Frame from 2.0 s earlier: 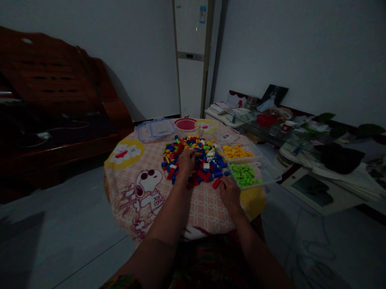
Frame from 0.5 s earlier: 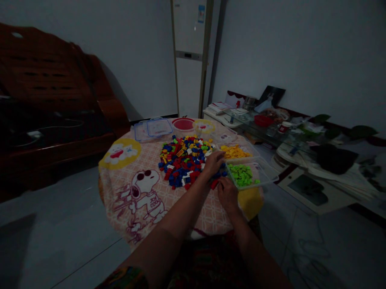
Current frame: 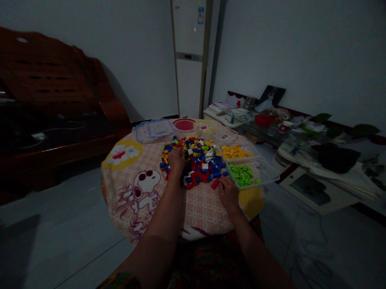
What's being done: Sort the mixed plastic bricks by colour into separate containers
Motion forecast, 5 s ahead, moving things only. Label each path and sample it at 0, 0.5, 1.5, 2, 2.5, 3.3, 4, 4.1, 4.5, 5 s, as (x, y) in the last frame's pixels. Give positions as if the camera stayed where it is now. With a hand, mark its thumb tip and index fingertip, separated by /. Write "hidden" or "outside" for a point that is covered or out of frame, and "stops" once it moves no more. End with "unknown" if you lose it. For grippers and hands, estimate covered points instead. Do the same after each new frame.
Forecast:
small green brick: hidden hidden hidden hidden hidden hidden (212, 156) (223, 160) hidden hidden
left hand: (183, 154)/(184, 149) (185, 155)/(184, 154) (218, 158)/(218, 155) (221, 154)/(221, 153) (213, 153)/(217, 149) (187, 162)/(186, 160) (210, 160)/(212, 156) (221, 165)/(223, 160) (212, 160)/(216, 156) (189, 161)/(191, 158)

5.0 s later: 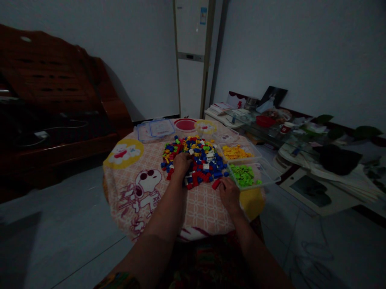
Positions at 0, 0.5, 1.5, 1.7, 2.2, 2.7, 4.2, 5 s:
pile of mixed plastic bricks: (194, 161) (194, 161) (194, 161) (194, 161) (194, 161) (193, 159) (194, 154) (193, 153)
red brick: (216, 184) (216, 184) (216, 184) (216, 184) (213, 175) stops
left hand: (190, 161)/(192, 158) (190, 156)/(191, 155) (221, 173)/(224, 172) (217, 186)/(218, 176) (208, 172)/(212, 167) (210, 168)/(215, 164) (195, 155)/(198, 153) (184, 177)/(178, 160)
right hand: (222, 183)/(217, 181) (222, 184)/(217, 181) (223, 183)/(217, 183) (223, 183)/(218, 180) (224, 184)/(217, 179) (223, 184)/(217, 180) (223, 185)/(216, 181) (216, 180)/(214, 167)

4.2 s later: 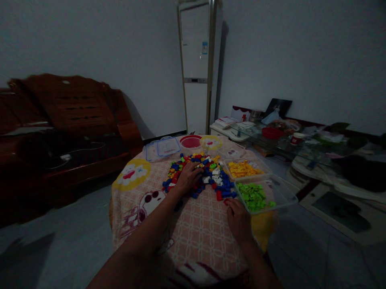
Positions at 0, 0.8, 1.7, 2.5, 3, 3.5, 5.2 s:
left hand: (200, 174)/(203, 172) (190, 198)/(183, 179) (185, 158)/(183, 154) (207, 184)/(209, 168) (207, 161)/(208, 152) (193, 142)/(197, 144) (164, 160)/(164, 160)
right hand: (231, 207)/(224, 203) (223, 201)/(221, 186) (222, 198)/(220, 189) (216, 183)/(213, 172) (215, 167)/(214, 155) (222, 170)/(218, 162) (221, 153)/(219, 152)

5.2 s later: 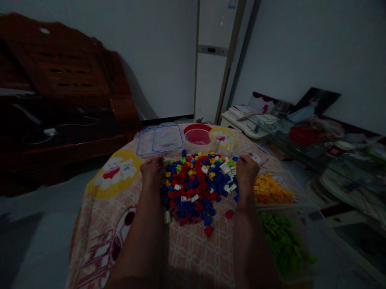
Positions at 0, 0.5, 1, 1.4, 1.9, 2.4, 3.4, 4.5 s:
blue brick: hidden hidden hidden hidden hidden hidden (236, 158) (247, 155)
right hand: (239, 160)/(236, 157) (232, 158)/(229, 158) (236, 159)/(232, 158) (235, 158)/(232, 157) (225, 160)/(222, 160) (218, 162)/(215, 163) (236, 158)/(233, 158) (246, 160)/(247, 154)

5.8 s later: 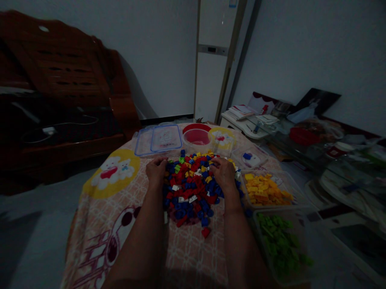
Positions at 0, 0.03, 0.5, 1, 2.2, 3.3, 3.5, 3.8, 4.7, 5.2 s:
blue brick: (212, 163) (212, 163) (237, 157) hidden (248, 164) stops
blue brick: hidden hidden hidden hidden hidden hidden hidden hidden (227, 164) (245, 157)
right hand: (211, 167)/(209, 162) (212, 166)/(209, 161) (239, 159)/(238, 155) (238, 162)/(235, 159) (213, 184)/(216, 187) (244, 160)/(250, 155) (238, 161)/(238, 157) (223, 170)/(221, 172) (226, 165)/(224, 163) (246, 159)/(247, 156)

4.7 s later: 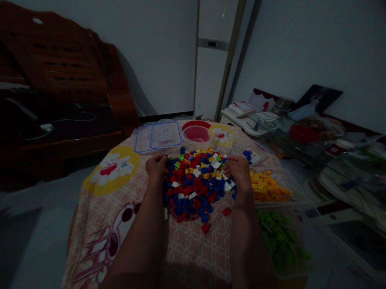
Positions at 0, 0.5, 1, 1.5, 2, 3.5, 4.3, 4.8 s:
blue brick: (227, 161) (245, 154) (246, 156) (248, 157) (248, 157) (248, 157) (248, 157) hidden
right hand: (226, 162)/(224, 160) (246, 156)/(247, 153) (240, 154)/(239, 151) (205, 174)/(202, 170) (209, 166)/(208, 169) (218, 169)/(213, 168) (214, 168)/(212, 170) (243, 156)/(244, 156)

